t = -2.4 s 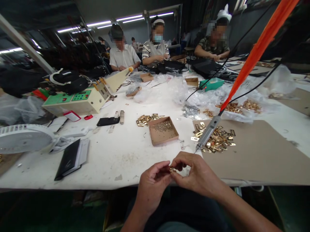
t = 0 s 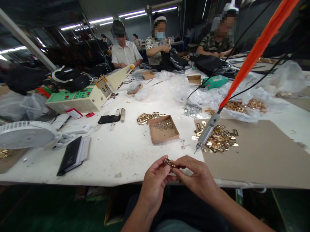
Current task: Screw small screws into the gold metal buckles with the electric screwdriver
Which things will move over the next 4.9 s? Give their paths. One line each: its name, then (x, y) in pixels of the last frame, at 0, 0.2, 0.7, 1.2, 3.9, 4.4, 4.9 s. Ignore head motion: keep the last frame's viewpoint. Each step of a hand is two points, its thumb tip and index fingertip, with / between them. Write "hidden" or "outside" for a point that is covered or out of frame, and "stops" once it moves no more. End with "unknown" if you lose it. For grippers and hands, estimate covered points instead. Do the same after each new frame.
electric screwdriver: (208, 131) (208, 131) (208, 131) (204, 129) hidden hidden (180, 133)
gold metal buckle: (170, 163) (169, 164) (169, 166) (173, 158) (173, 159) stops
left hand: (170, 166)/(168, 157) (171, 166)/(169, 157) (172, 166)/(171, 160) (172, 159)/(176, 157) (170, 163)/(170, 160) (169, 163)/(169, 162) (172, 162)/(169, 161)
right hand: (175, 170)/(170, 164) (176, 168)/(172, 166) (198, 154)/(197, 151) (205, 131)/(210, 126) unknown

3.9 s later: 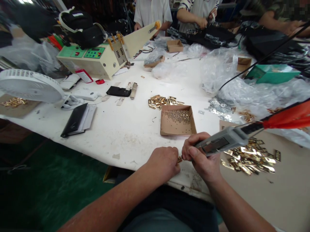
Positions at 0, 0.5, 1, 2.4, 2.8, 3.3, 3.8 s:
electric screwdriver: hidden hidden (216, 143) (213, 144) (210, 145) (209, 149) (238, 140)

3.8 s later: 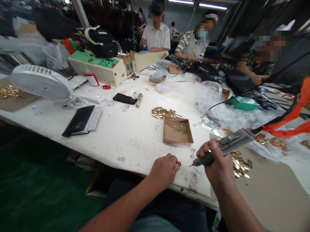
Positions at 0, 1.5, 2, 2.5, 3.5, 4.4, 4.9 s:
gold metal buckle: (178, 164) (107, 114) stops
cardboard tray of screws: (177, 131) (177, 131) (182, 136) (185, 140) stops
stack of gold buckles: hidden hidden hidden hidden (170, 112) (158, 116) (159, 117)
left hand: (178, 167)/(176, 166) (155, 127)/(153, 123) (171, 139)/(173, 128) (170, 141)/(171, 134) (164, 124)/(165, 127) (163, 131)/(166, 133) (164, 132)/(166, 134)
right hand: (210, 144)/(210, 145) (197, 147)/(202, 139) (188, 136)/(190, 131) (176, 116)/(174, 114) (168, 113)/(169, 113) (159, 118)/(156, 119) (159, 119)/(157, 119)

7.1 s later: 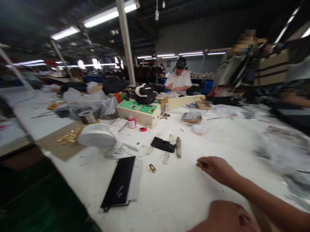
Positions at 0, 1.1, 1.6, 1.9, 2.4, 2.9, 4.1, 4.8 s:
stack of gold buckles: (200, 164) (207, 153) (204, 157) (204, 155) (208, 151) (203, 166) (210, 171) (214, 178)
left hand: outside (257, 229)/(260, 226) (257, 229)/(259, 227) (255, 227)/(261, 226) (215, 169)/(212, 167) (208, 164)/(213, 165) (223, 175)/(226, 173) (231, 185)/(232, 181)
right hand: (204, 166)/(200, 167) (210, 156)/(204, 154) (209, 160)/(202, 158) (208, 157)/(202, 155) (210, 155)/(204, 148) (210, 172)/(200, 161) (218, 193)/(203, 162) (218, 199)/(207, 175)

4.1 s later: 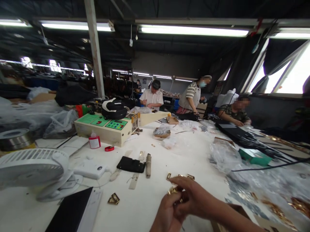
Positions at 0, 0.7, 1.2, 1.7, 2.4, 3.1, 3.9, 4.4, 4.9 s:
stack of gold buckles: (174, 191) (177, 198) (180, 194) (158, 184) stops
left hand: (184, 193)/(187, 190) (190, 202)/(191, 198) (187, 195)/(190, 194) (163, 178)/(164, 176) (162, 177)/(163, 175) (165, 178)/(165, 176) stops
right hand: (182, 215)/(169, 182) (182, 222)/(172, 196) (180, 205)/(172, 183) (172, 177)/(169, 177) (177, 174)/(174, 173) (185, 170)/(183, 169) (185, 183)/(183, 181) (180, 185)/(181, 187) (173, 177)/(176, 183)

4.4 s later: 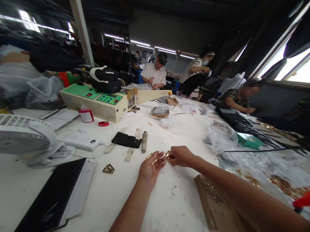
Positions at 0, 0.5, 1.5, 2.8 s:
stack of gold buckles: (152, 159) (152, 159) (152, 157) (180, 185)
left hand: (158, 153)/(158, 153) (159, 153)/(160, 153) (159, 154)/(160, 154) (188, 182)/(190, 183)
right hand: (172, 160)/(173, 162) (166, 154)/(169, 158) (161, 156)/(160, 154) (189, 196)/(180, 176)

